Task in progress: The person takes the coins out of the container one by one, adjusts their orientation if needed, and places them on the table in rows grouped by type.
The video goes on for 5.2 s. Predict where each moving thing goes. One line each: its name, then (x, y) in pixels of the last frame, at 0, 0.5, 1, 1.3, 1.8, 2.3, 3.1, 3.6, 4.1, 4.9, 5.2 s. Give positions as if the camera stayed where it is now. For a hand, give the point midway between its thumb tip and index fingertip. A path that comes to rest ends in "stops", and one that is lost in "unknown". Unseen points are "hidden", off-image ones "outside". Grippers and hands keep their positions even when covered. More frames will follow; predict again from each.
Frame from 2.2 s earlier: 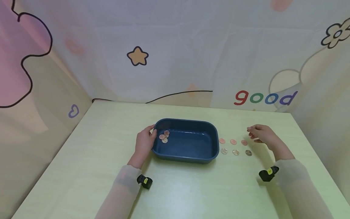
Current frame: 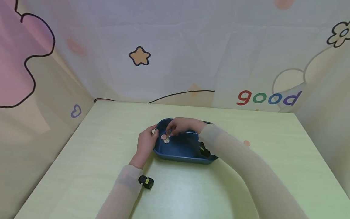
copper coin: (164, 137) (164, 137) (164, 138) (165, 139) (172, 128) (194, 122) (245, 134) (257, 138) (261, 142) stops
right hand: (171, 132) (166, 134) (167, 135) (168, 133) (175, 125) (196, 119) (243, 131) (256, 136) (261, 139) stops

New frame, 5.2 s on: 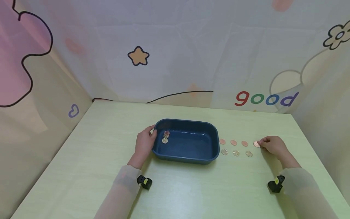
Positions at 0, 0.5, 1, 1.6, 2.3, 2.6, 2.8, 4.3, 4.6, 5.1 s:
right hand: (257, 142) (257, 142) (257, 141) (257, 133) (231, 115) (208, 119) (197, 122) (167, 138) stops

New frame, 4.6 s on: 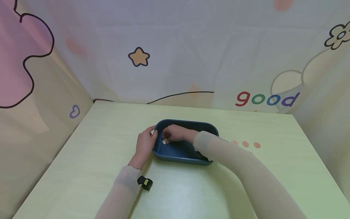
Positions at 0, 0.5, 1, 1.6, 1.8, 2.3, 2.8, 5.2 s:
gold coin: (165, 142) (166, 143) (168, 135) (191, 127) (203, 128) (229, 136) (249, 144) hidden
right hand: (167, 139) (169, 137) (172, 131) (193, 125) (203, 126) (228, 134) (247, 140) unknown

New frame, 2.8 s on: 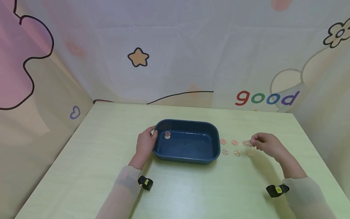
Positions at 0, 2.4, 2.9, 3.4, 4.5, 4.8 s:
gold coin: (249, 144) hidden (263, 156) stops

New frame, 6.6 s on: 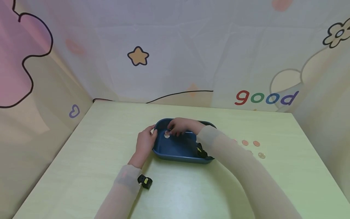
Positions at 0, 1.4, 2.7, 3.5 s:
copper coin: (167, 133) (170, 136) (227, 127) (257, 135)
right hand: (171, 130) (172, 132) (226, 125) (254, 132)

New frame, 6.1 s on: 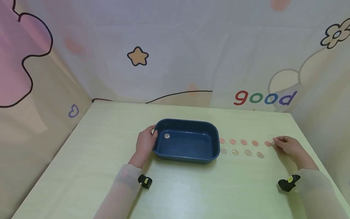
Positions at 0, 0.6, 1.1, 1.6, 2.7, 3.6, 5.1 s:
gold coin: (167, 136) (167, 136) (167, 136) (167, 136) (168, 137) (165, 137) (214, 129)

